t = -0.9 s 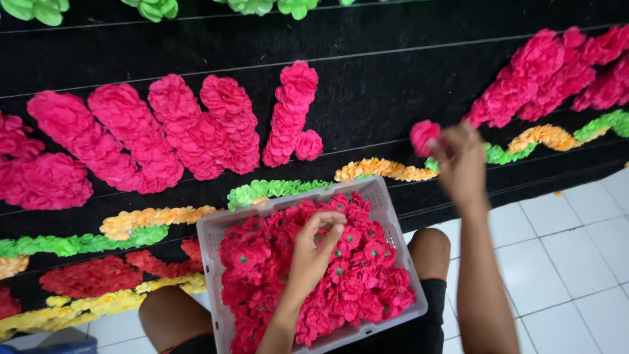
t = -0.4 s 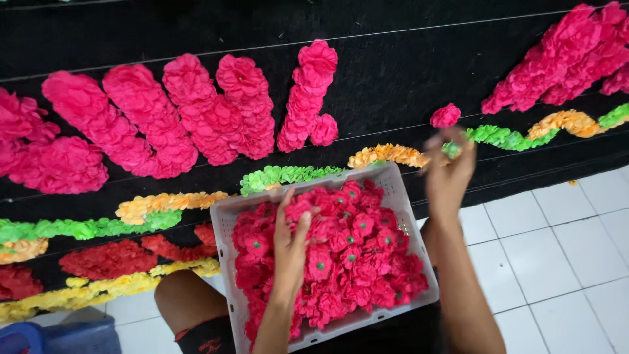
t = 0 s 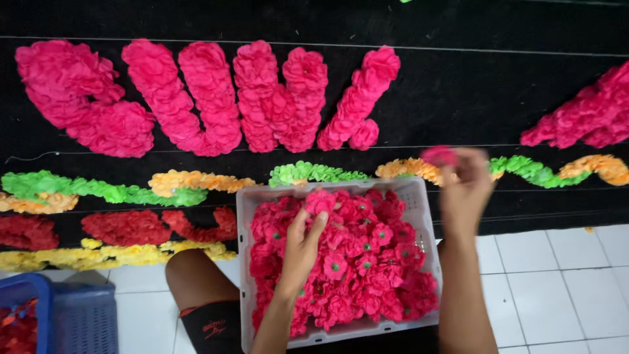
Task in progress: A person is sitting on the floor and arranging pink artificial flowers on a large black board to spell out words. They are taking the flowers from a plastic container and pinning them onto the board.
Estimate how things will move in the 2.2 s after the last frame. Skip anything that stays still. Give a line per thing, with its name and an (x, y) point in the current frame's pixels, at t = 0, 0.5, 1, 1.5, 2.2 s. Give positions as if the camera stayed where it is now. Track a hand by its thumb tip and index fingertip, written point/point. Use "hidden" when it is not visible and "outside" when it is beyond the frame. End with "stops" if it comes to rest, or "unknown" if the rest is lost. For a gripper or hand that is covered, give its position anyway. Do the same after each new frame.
pink artificial flower: (439, 156) (370, 132) (369, 128) (366, 130) hidden
pink artificial flower: (319, 202) (334, 205) (353, 198) (342, 202) (366, 132)
small bunch of pink artificial flowers: hidden hidden hidden (321, 217) (330, 190)
left hand: (330, 222)/(328, 203) (338, 224)/(338, 201) (351, 209)/(357, 207) (317, 197)/(329, 200) (331, 197)/(328, 178)
right hand: (437, 162)/(444, 157) (366, 138)/(373, 135) (356, 128)/(375, 128) (346, 207)/(340, 191) (363, 135)/(371, 128)

